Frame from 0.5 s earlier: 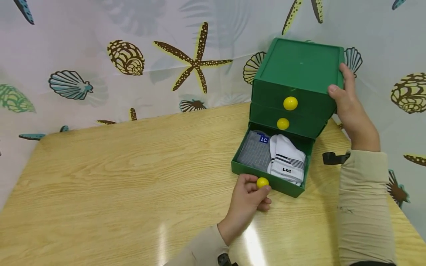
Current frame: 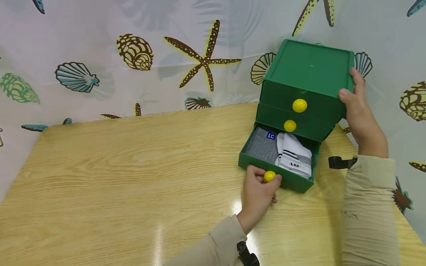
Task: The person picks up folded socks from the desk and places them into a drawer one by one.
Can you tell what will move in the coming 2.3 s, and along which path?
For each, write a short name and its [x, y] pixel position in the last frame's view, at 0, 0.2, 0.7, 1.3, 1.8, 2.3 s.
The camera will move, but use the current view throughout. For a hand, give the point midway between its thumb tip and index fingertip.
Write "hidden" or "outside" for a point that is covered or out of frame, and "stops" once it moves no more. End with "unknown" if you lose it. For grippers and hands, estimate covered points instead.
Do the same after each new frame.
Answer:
green drawer with yellow knob: [276, 168] [277, 165] [280, 156] [282, 151] [284, 147] [285, 141]
left hand: [257, 170] [258, 168] [261, 158] [264, 153] [266, 148] [267, 142]

